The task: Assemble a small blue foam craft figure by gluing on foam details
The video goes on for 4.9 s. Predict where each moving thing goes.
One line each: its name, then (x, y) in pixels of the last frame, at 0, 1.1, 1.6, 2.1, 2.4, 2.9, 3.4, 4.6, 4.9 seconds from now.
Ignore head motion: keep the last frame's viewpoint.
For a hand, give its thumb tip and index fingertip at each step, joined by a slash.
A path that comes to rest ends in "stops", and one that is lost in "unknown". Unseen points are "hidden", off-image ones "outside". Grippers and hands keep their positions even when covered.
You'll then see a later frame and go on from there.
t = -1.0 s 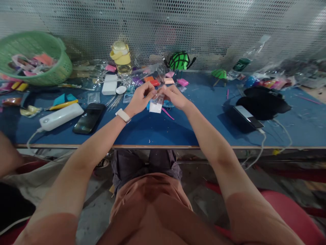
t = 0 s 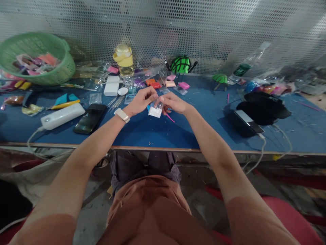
small clear plastic bag: (156, 108) (154, 94) (152, 93) stops
white foam clay piece: (155, 112) (151, 97) (149, 97) (148, 96) (149, 92) stops
left hand: (159, 95)/(153, 99) (149, 83)/(154, 94) (148, 82)/(153, 93) (146, 76)/(152, 89) (148, 77)/(150, 88) (147, 78)/(150, 86) (144, 78)/(149, 83) (143, 75)/(151, 79) (146, 76)/(153, 78)
right hand: (157, 98)/(155, 108) (155, 89)/(156, 98) (151, 95)/(152, 103) (148, 99)/(146, 95) (150, 98)/(148, 90) (148, 100)/(146, 87) (145, 100)/(146, 91) (144, 104)/(146, 87) (145, 106)/(145, 88)

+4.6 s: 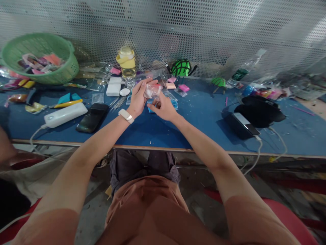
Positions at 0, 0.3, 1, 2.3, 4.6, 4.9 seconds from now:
left hand: (146, 76)/(153, 80) (149, 78)/(155, 80) (146, 78)/(154, 80) (147, 82)/(150, 91) (139, 76)/(145, 89) (141, 76)/(145, 90)
right hand: (146, 104)/(148, 88) (146, 106)/(147, 89) (147, 106)/(147, 90) (144, 106)/(147, 97) (149, 100)/(147, 95) (151, 98)/(149, 96)

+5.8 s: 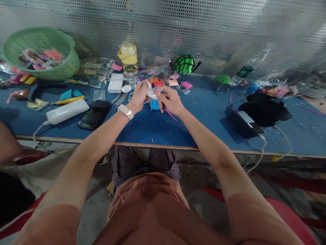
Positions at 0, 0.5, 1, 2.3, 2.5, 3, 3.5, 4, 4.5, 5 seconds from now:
small clear plastic bag: (153, 92) (156, 89) (156, 88) (158, 86) (159, 86) (159, 93) (160, 92) (159, 91) (158, 94) (158, 94)
white foam clay piece: (152, 94) (155, 93) (157, 91) (157, 88) (158, 89) (159, 91) (159, 86) (159, 87) (157, 90) (158, 91)
left hand: (146, 70)/(149, 87) (153, 77)/(150, 89) (154, 75)/(151, 89) (156, 77)/(158, 86) (157, 78)/(160, 85) (162, 85)/(163, 93) (161, 87)/(161, 85) (158, 86)/(160, 86) (155, 85)/(158, 87) (156, 86)/(159, 88)
right hand: (155, 92)/(155, 95) (158, 88)/(160, 94) (152, 94)/(153, 90) (158, 90)/(161, 86) (160, 90)/(163, 87) (163, 92)/(159, 92) (162, 91)/(156, 87) (157, 91)/(156, 86) (155, 94)/(155, 87) (155, 95)/(156, 89)

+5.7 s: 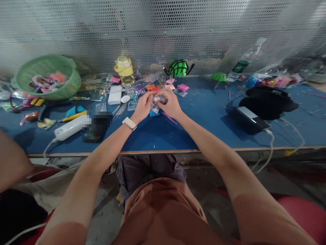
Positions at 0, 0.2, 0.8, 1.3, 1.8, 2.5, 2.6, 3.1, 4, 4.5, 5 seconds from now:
white foam clay piece: (156, 100) (156, 102) (154, 101) (153, 103) (151, 104) (151, 104) (151, 104) (151, 105) (150, 101) stops
left hand: (154, 94)/(157, 95) (156, 93)/(154, 99) (152, 92)/(150, 98) (153, 92)/(152, 98) (151, 93)/(150, 97) (152, 91)/(151, 97) (152, 91)/(151, 97) (152, 92)/(152, 96) (151, 90)/(148, 97) (153, 91)/(151, 96) (150, 90)/(148, 95)
right hand: (153, 103)/(154, 98) (151, 104)/(154, 101) (149, 107)/(153, 100) (151, 109)/(151, 101) (151, 110)/(149, 102) (150, 114)/(148, 103) (150, 115)/(147, 104) (149, 116)/(147, 103) (148, 114)/(145, 99) (147, 112)/(148, 99) (149, 110)/(147, 96)

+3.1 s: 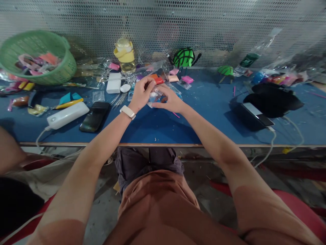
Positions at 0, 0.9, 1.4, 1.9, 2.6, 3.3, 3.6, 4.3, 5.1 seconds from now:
small clear plastic bag: (154, 96) (152, 92) (154, 91) (153, 88) (153, 93) (152, 91) (152, 93) (149, 88) (150, 91)
left hand: (156, 80)/(155, 86) (154, 78)/(150, 86) (156, 79)/(153, 85) (153, 78)/(151, 83) (150, 75)/(151, 86) unknown
right hand: (150, 106)/(149, 93) (149, 105)/(147, 88) (149, 102)/(149, 89) (151, 100)/(149, 85) (149, 104)/(147, 93) (148, 102)/(145, 90) (147, 105)/(145, 92) (162, 82)/(166, 86) (154, 100)/(158, 94)

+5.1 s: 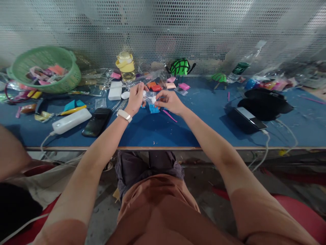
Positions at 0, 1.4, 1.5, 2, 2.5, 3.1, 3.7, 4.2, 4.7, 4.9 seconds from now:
small clear plastic bag: (149, 98) (142, 102) (140, 102) (132, 108) (132, 110) (132, 112) (132, 111) (132, 111) (125, 110) (125, 110)
white foam clay piece: (154, 99) (162, 89) (163, 88) (162, 91) (155, 97) (163, 91) (155, 95) (160, 92) (157, 95) hidden
small light blue foam clay piece: (144, 106) (144, 106) (144, 106) (144, 106) (142, 103) (140, 99) (154, 94) (161, 91) (158, 94) (155, 95)
left hand: (141, 79)/(147, 91) (140, 88)/(135, 95) (137, 92)/(134, 95) (134, 101)/(132, 102) (149, 94)/(151, 94) (145, 100)/(144, 100) (151, 95)/(155, 93) (137, 106)/(138, 103) (137, 101)/(135, 102) (148, 104)/(147, 102)
right hand: (152, 106)/(156, 100) (160, 89)/(160, 89) (161, 87)/(161, 91) (162, 86)/(158, 89) (154, 94)/(154, 101) (161, 86)/(158, 92) (153, 93)/(153, 98) (158, 89)/(161, 100) (156, 92)/(161, 103) (154, 94)/(158, 103)

